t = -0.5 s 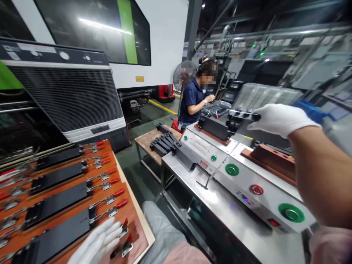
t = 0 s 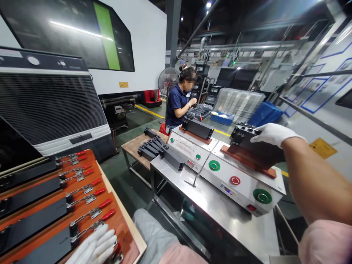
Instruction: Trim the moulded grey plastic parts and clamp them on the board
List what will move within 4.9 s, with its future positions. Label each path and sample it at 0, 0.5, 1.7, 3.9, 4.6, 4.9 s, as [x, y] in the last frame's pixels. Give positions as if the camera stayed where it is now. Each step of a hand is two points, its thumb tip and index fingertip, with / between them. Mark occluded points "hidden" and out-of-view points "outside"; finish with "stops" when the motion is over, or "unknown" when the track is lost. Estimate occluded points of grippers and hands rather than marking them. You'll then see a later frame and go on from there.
thin metal trimming knife: hidden hidden [231, 186] hidden hidden [198, 120]

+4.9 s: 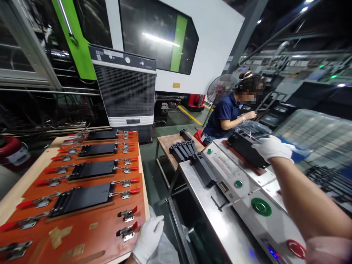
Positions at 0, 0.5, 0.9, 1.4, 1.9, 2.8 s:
dark grey moulded plastic housing: [247, 149] [194, 148] [130, 148] [76, 253] [76, 255] [76, 251]
left hand: [161, 222]/[164, 218] [161, 223]/[164, 219] [156, 255]/[160, 246] outside outside outside

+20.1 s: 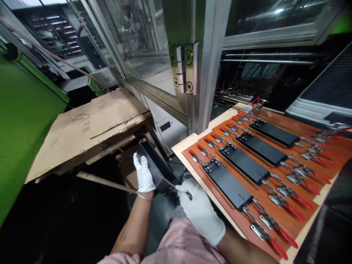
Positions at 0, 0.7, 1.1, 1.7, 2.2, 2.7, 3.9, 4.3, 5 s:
dark grey moulded plastic housing: [157, 168] [157, 166] [159, 166] [160, 168] [166, 173] [172, 176] [176, 192] [162, 211] [147, 192]
thin metal trimming knife: [173, 185] [179, 179] [179, 183] [178, 189] [180, 193] [181, 196] [185, 174] [174, 179] [169, 137]
left hand: [141, 156]/[135, 154] [141, 157]/[130, 152] [142, 157]/[133, 153] [146, 156]/[135, 151] [153, 155]/[141, 147] [160, 155]/[152, 147] [167, 165]/[165, 153] [159, 183]/[176, 193] [137, 188]/[152, 182]
right hand: [181, 189]/[177, 191] [187, 186]/[181, 188] [189, 189]/[183, 191] [189, 196]/[181, 196] [195, 196]/[185, 197] [200, 200]/[188, 198] [191, 180]/[191, 183] [172, 188]/[176, 197] [167, 138]/[166, 143]

